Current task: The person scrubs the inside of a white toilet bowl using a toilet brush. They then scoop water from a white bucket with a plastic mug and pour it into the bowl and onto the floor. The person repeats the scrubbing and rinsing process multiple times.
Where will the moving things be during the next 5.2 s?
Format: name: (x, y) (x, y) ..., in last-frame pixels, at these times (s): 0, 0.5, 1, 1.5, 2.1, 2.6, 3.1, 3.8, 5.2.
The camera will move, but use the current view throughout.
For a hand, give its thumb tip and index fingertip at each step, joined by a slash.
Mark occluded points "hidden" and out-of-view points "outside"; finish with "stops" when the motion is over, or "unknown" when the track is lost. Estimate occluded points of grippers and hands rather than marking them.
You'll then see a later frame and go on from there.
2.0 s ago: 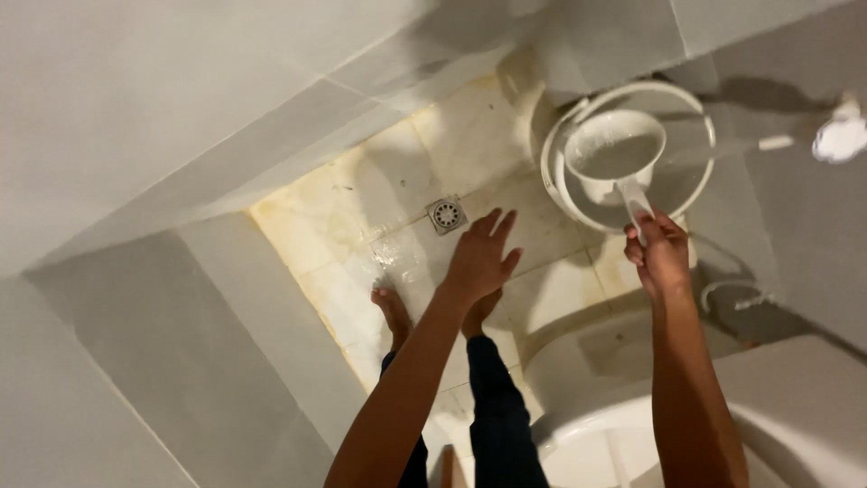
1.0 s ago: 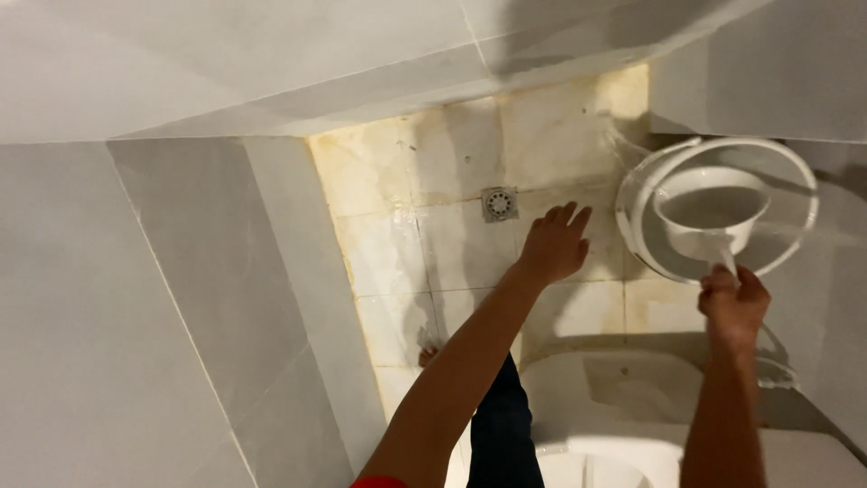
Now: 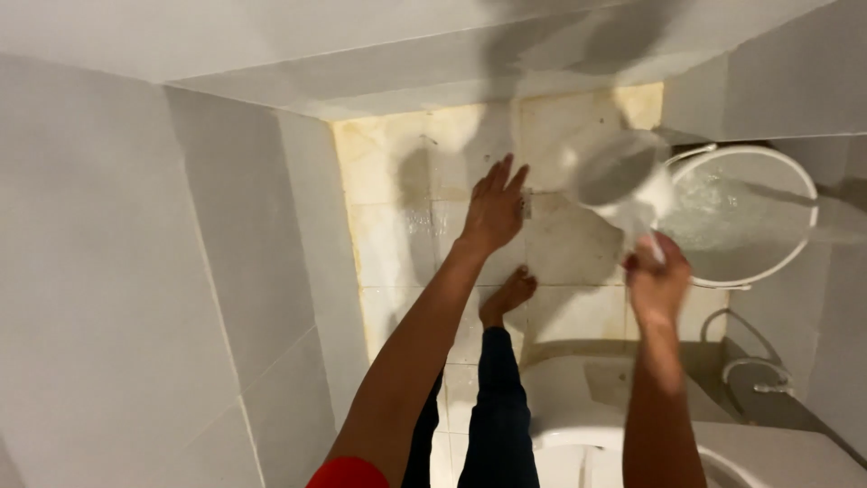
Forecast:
white plastic mug with long handle: (623, 179) (413, 111) (593, 199) (733, 237) (688, 209) (686, 320) (499, 411) outside outside
left hand: (518, 203)/(527, 169) (363, 177)/(356, 145) (348, 191)/(339, 163) (588, 230)/(599, 191) (618, 255)/(629, 228) (674, 336)/(692, 321) (614, 458)/(634, 453) outside outside
right hand: (638, 245)/(644, 234) (387, 169)/(412, 175) (569, 276)/(583, 279) (686, 270)/(692, 275) (665, 260)/(659, 254) (600, 384)/(610, 370) (450, 442)/(453, 424) outside outside

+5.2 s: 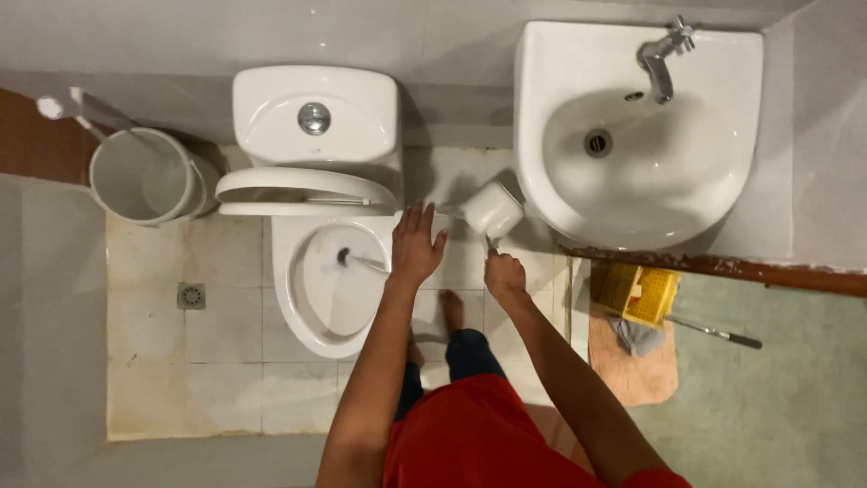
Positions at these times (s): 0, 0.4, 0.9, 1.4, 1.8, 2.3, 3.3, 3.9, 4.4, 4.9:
white plastic mug with long handle: (492, 211) (499, 220) (506, 242) (484, 265) (492, 250) (447, 264) (166, 298) (112, 313) (125, 305) (126, 201)
left hand: (443, 232)/(432, 206) (436, 259)/(417, 244) (431, 356)/(411, 350) (402, 409)/(384, 404) (281, 426)/(262, 424) (163, 442)/(146, 439) (35, 342)/outside outside outside outside
right hand: (488, 263)/(493, 258) (502, 259)/(509, 262) (523, 270)/(529, 263) (509, 282)/(514, 271) (505, 256)/(515, 242) (467, 270)/(483, 266) (185, 320)/(201, 310) (113, 342)/(146, 335) (126, 333)/(153, 332) (139, 224)/(164, 221)

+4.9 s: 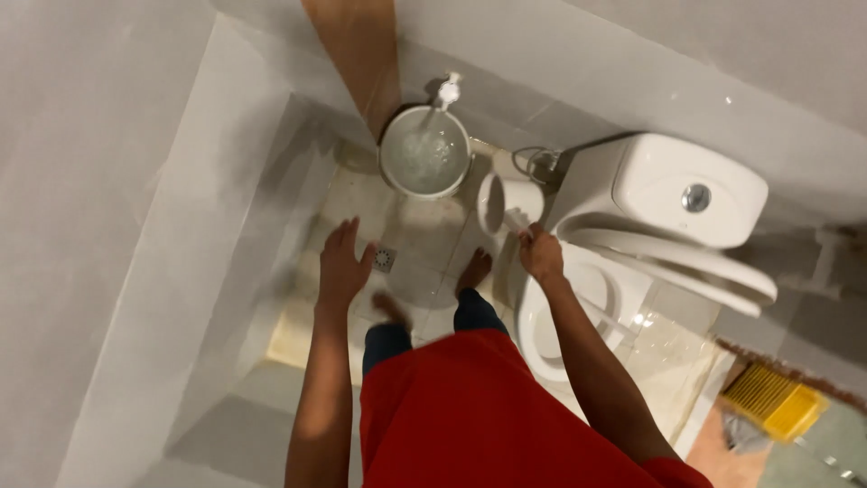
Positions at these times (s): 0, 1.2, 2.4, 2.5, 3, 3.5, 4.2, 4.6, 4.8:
white plastic mug with long handle: (508, 203) (472, 171) (424, 208) (439, 214) (424, 164) (440, 161) (394, 164) (354, 206) (321, 254)
left hand: (376, 243)/(356, 219) (343, 214)/(319, 197) (305, 284)/(277, 268) (304, 288)/(276, 274) (302, 286)/(274, 276) (372, 225)/(358, 218) (377, 281)/(374, 277) (366, 332)/(365, 326) (373, 346)/(371, 342)
right hand: (522, 231)/(529, 231) (496, 180)/(509, 183) (451, 222)/(462, 221) (462, 225)/(478, 225) (466, 186)/(466, 178) (447, 184)/(452, 180) (423, 153)/(425, 158) (382, 212)/(385, 216) (357, 259)/(359, 261)

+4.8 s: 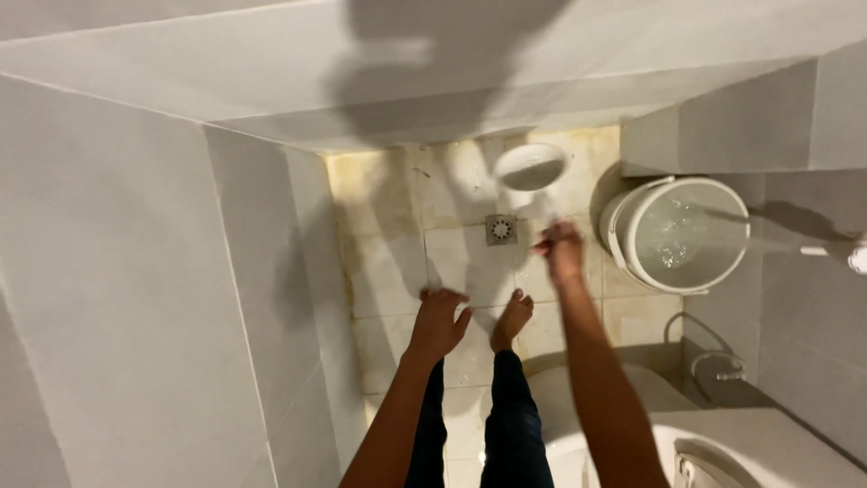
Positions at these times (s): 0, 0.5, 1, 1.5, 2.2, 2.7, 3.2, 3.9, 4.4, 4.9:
white plastic mug with long handle: (532, 178) (359, 167) (513, 194) (714, 246) (670, 247) (596, 165) (663, 273) (735, 321) (665, 248) (713, 289)
left hand: (469, 308)/(469, 299) (406, 349)/(411, 341) (462, 293)/(463, 268) (564, 274)/(565, 248) (574, 258)/(579, 235) (541, 258)/(544, 238) (551, 274)/(554, 257) (613, 302)/(612, 288) (602, 284)/(593, 283) (673, 297)/(651, 283)
right hand: (551, 226)/(548, 228) (344, 192)/(347, 198) (552, 254)/(554, 243) (705, 309)/(701, 308) (685, 314)/(684, 309) (615, 210)/(606, 208) (677, 350)/(669, 345) (724, 361)/(719, 366) (627, 256)/(622, 263) (695, 354)/(680, 351)

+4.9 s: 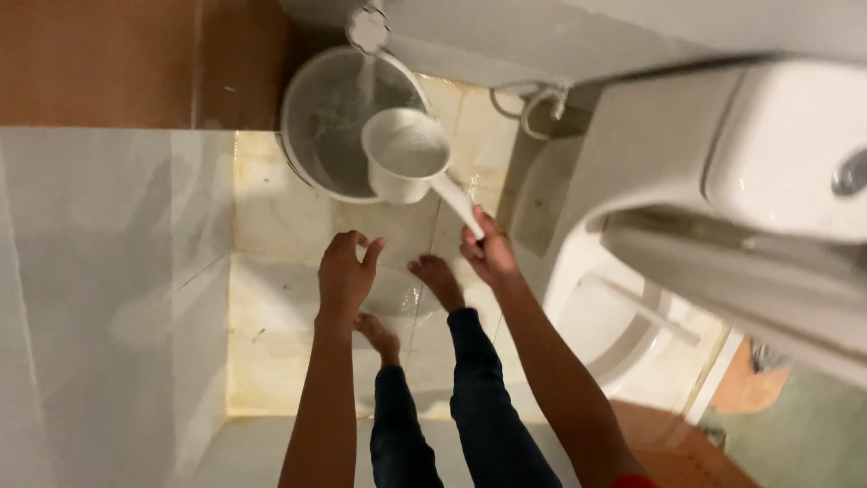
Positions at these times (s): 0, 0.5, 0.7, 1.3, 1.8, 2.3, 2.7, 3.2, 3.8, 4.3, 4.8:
white plastic mug with long handle: (405, 155) (510, 223) (497, 264) (469, 275) (379, 121) (386, 153) (464, 264) (465, 333) (357, 354) (358, 230) (367, 150)
left hand: (384, 238)/(366, 248) (369, 316)/(356, 311) (365, 335)/(352, 329) (367, 346)/(357, 344) (365, 332)/(356, 329) (347, 362)/(342, 358) (337, 389)/(331, 384) (345, 425)/(344, 418) (324, 458)/(322, 449) (317, 349)/(294, 330) (314, 328)/(301, 300)
right hand: (477, 205)/(466, 224) (522, 264)/(518, 266) (510, 291)/(507, 297) (459, 313)/(469, 313) (403, 193)/(405, 190) (446, 234)/(441, 220) (514, 346)/(510, 335) (457, 354)/(466, 356) (341, 399)/(353, 398) (393, 315)/(395, 301) (375, 298)/(381, 276)

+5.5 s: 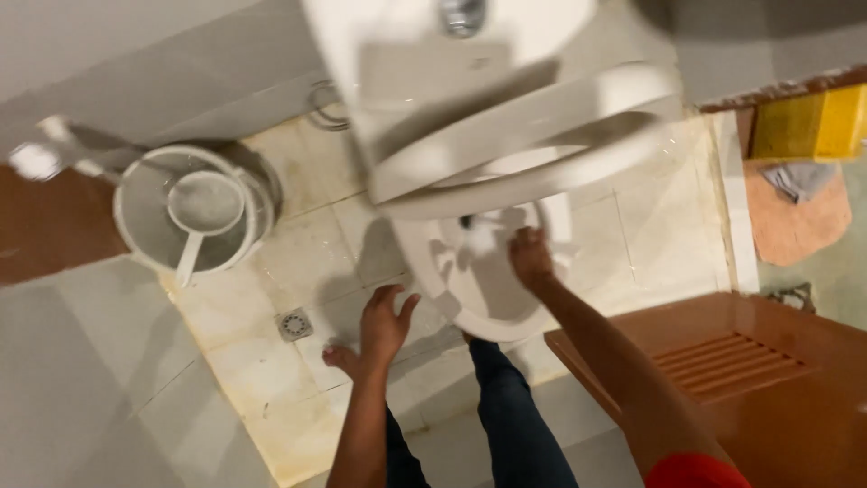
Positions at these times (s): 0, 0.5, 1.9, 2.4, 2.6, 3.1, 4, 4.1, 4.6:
white plastic mug with long handle: (206, 203) (206, 203) (206, 203) (206, 203) (206, 203) (206, 203) (181, 203) (166, 198) (279, 188)
toilet brush with white handle: (497, 230) (496, 249) (469, 258) (464, 256) (470, 256) (497, 266) (495, 274) (484, 274) (492, 264)
left hand: (418, 296)/(403, 292) (439, 303)/(428, 297) (73, 149)/(54, 168) (76, 187)/(56, 146) (157, 236)/(126, 228) (253, 232)/(240, 230) (185, 234)/(176, 259) (181, 244)/(179, 261) (286, 228)/(284, 233)
right hand: (519, 253)/(517, 246) (509, 278)/(514, 273) (479, 281)/(492, 286) (474, 280)/(487, 286) (480, 282)/(493, 286) (498, 286)/(517, 280) (513, 314)/(512, 307) (495, 302)/(513, 296) (508, 300)/(513, 280)

